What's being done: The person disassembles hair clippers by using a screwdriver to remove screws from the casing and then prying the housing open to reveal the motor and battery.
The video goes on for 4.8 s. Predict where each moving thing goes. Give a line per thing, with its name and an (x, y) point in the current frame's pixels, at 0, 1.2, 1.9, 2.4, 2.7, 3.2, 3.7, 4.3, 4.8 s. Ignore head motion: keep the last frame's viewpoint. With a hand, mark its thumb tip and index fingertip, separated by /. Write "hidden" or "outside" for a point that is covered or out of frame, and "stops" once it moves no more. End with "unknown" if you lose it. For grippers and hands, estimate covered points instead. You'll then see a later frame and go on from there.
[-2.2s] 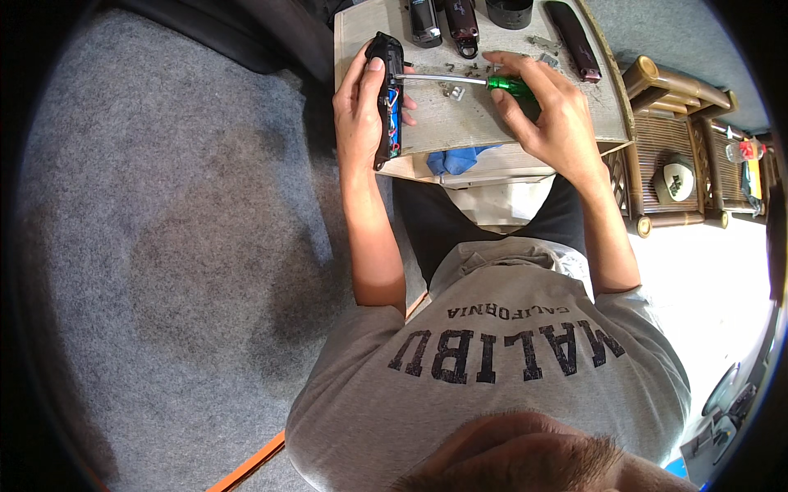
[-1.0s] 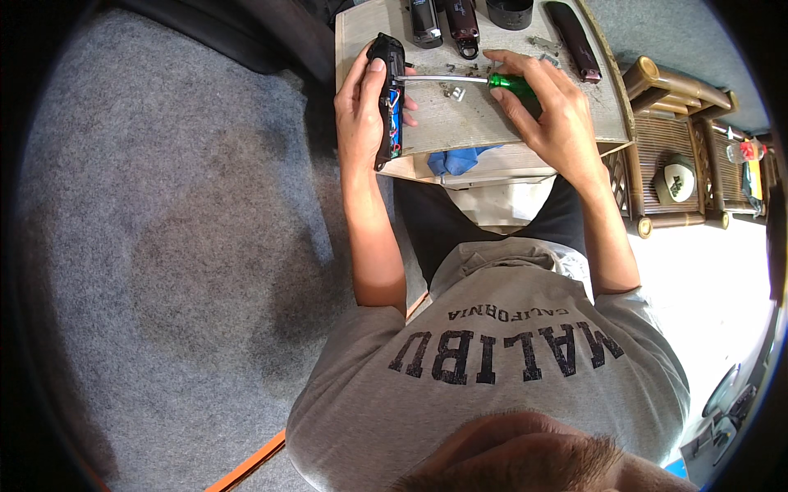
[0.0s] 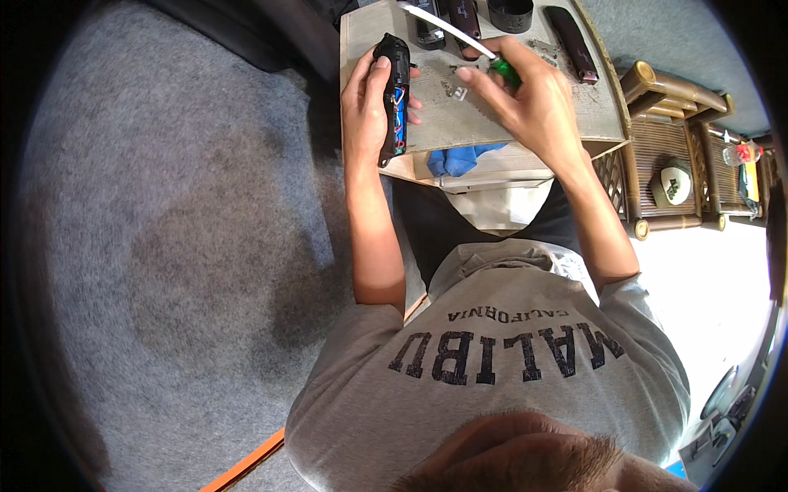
green-handled screwdriver: (494, 59) (425, 66) (422, 63) (431, 60) (440, 52) (446, 51) (484, 56) (469, 68) (439, 91)
black plastic motor cover: (399, 58) (401, 55) (402, 54) (408, 68) (414, 67) (415, 64) (416, 65) (416, 69) (418, 71)
left hand: (384, 58)/(397, 50) (387, 61)/(397, 47) (405, 66)/(406, 58) (400, 64)/(402, 55) (413, 67)/(405, 52) (406, 65)/(401, 53) (402, 64)/(401, 53) (398, 66)/(402, 55) (397, 67)/(404, 55)
right hand: (470, 73)/(479, 56) (426, 80)/(422, 61) (418, 81)/(424, 64) (424, 81)/(432, 63) (430, 75)/(438, 58) (437, 72)/(445, 56) (481, 70)/(487, 53) (450, 78)/(447, 48) (435, 95)/(419, 54)

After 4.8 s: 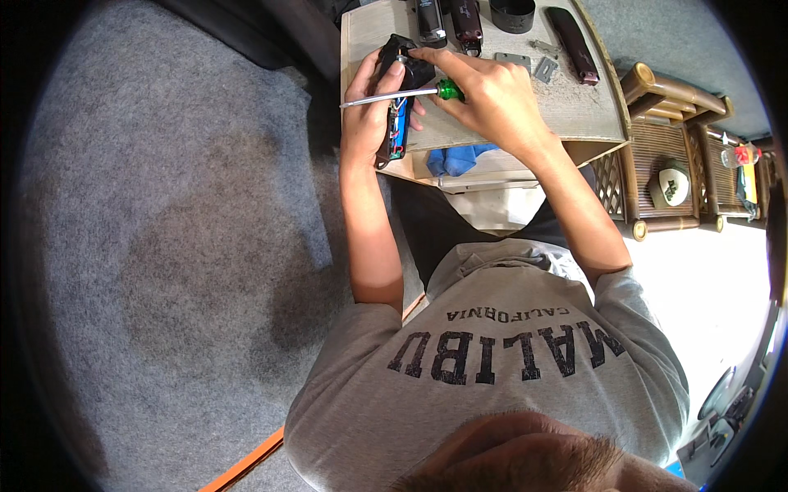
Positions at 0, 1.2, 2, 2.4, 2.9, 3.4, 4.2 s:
green-handled screwdriver: (440, 90) (459, 80) (461, 76) (460, 76) (459, 76) (458, 77) (494, 51)
black plastic motor cover: (419, 70) (435, 59) (444, 60) (443, 59) (441, 59) (441, 60) hidden
silver clipper motor: hidden (387, 70) (381, 68) (382, 68) (389, 71) (391, 72) (370, 66)
left hand: (398, 66)/(405, 54) (365, 67)/(388, 57) (390, 78)/(379, 61) (393, 78)/(383, 62) (392, 85)/(384, 59) (388, 86)/(387, 60) (362, 76)/(373, 65)
right hand: (436, 94)/(420, 53) (443, 88)/(446, 46) (449, 86)/(454, 51) (448, 84)/(455, 53) (448, 85)/(450, 51) (448, 86)/(450, 51) (463, 50)/(479, 29)

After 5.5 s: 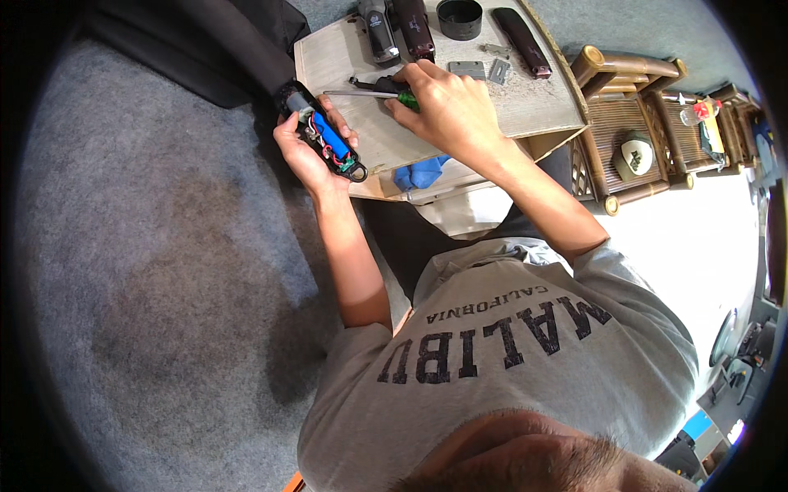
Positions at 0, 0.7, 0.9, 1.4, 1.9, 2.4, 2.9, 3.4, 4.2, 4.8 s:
black hair clipper body: (320, 130) (354, 123) (360, 122) (364, 127) (364, 126) (364, 127) (365, 125) (360, 126) stops
green-handled screwdriver: (400, 97) (393, 105) (396, 106) (395, 118) (396, 121) (402, 123) (402, 119) (399, 120) (392, 108) (390, 89)
silver clipper motor: (298, 105) (354, 94) (363, 94) (368, 98) (371, 99) (373, 103) (372, 100) (362, 101) (368, 97) (365, 93)
left hand: (287, 114)/(322, 101) (327, 103)/(340, 75) (336, 101)/(351, 72) (344, 97)/(363, 74) (345, 94)/(363, 73) (346, 98)/(364, 75) (345, 95)/(365, 74) (336, 99)/(353, 74) (337, 98)/(353, 73) (334, 93)/(349, 69)
right hand: (393, 106)/(412, 85) (381, 117)/(364, 79) (392, 117)/(371, 81) (388, 126)/(380, 77) (387, 126)/(382, 76) (395, 125)/(386, 80) (393, 124)/(386, 77) (391, 125)/(381, 85) (387, 119)/(375, 81) (359, 119)/(387, 94)

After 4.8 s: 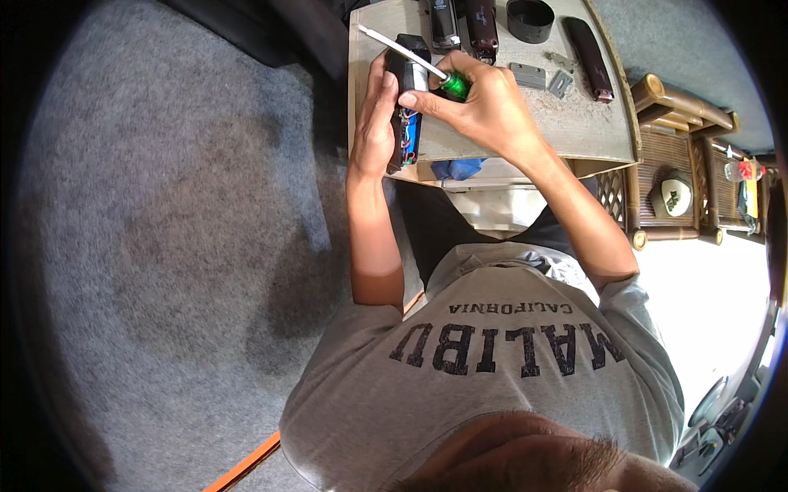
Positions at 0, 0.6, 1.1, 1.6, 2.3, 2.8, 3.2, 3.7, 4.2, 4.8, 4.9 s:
left hand: (386, 72)/(404, 49) (385, 70)/(403, 43) (367, 75)/(390, 55) (362, 74)/(381, 51) (358, 79)/(379, 63) (360, 77)/(375, 59) (360, 79)/(379, 52) (357, 78)/(372, 51) (358, 76)/(372, 51) (392, 74)/(391, 54) (396, 73)/(394, 53)
right hand: (407, 104)/(441, 83) (422, 102)/(443, 100) (418, 100)/(449, 105) stops

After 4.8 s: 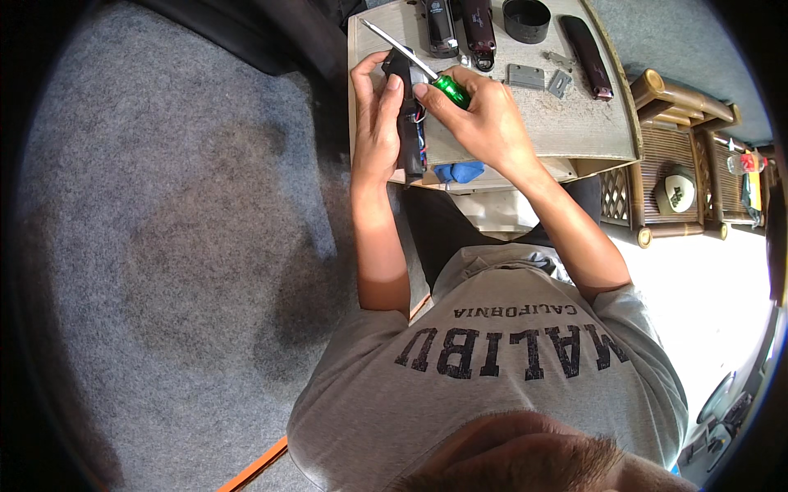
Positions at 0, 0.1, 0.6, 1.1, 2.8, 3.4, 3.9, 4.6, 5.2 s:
black hair clipper body: (408, 114) (409, 114) (404, 114) (406, 114) (392, 119) (400, 121) stops
green-handled screwdriver: (438, 80) (439, 80) (440, 79) (436, 79) (520, 85) (536, 78) (499, 70) (531, 48) (512, 57)
left hand: (390, 78)/(389, 58) (394, 77)/(392, 57) (373, 77)/(387, 59) (380, 81)/(413, 71) (388, 84)/(393, 78) (394, 81)/(402, 76) (396, 83)/(401, 76) stops
right hand: (418, 96)/(446, 106) (419, 95)/(447, 106) (422, 94)/(447, 106) (421, 95)/(447, 101) (526, 99)/(522, 80) (518, 89)/(524, 72) (486, 82)/(494, 63) (520, 52)/(518, 37) (503, 62)/(511, 48)

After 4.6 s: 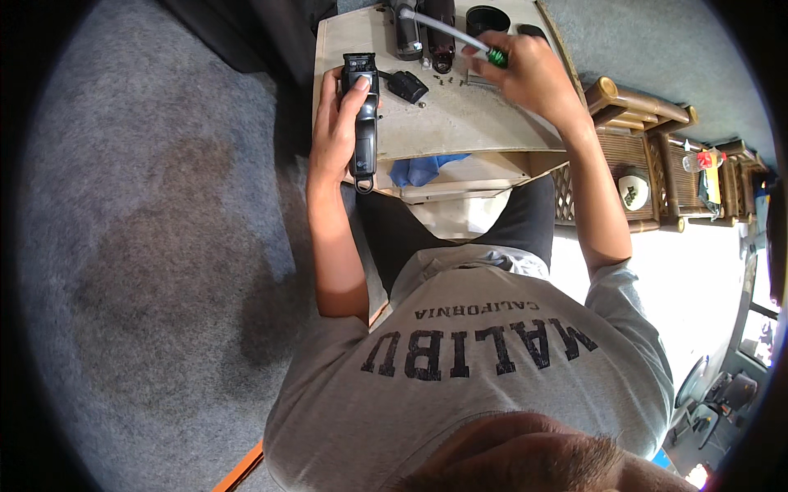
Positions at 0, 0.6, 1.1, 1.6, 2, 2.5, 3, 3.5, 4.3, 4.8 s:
green-handled screwdriver: (490, 53) (472, 61) (466, 67) (449, 78) (496, 16) (456, 73) (453, 72) (476, 34) (460, 72) (499, 7)
right hand: (480, 56)/(479, 43) (463, 66)/(471, 54) (451, 74)/(459, 56) (444, 83)/(452, 72) (478, 27)/(491, 21) (446, 83)/(465, 74) (450, 83)/(467, 74) (464, 42)/(478, 35) (455, 81)/(463, 71) (491, 21)/(502, 16)

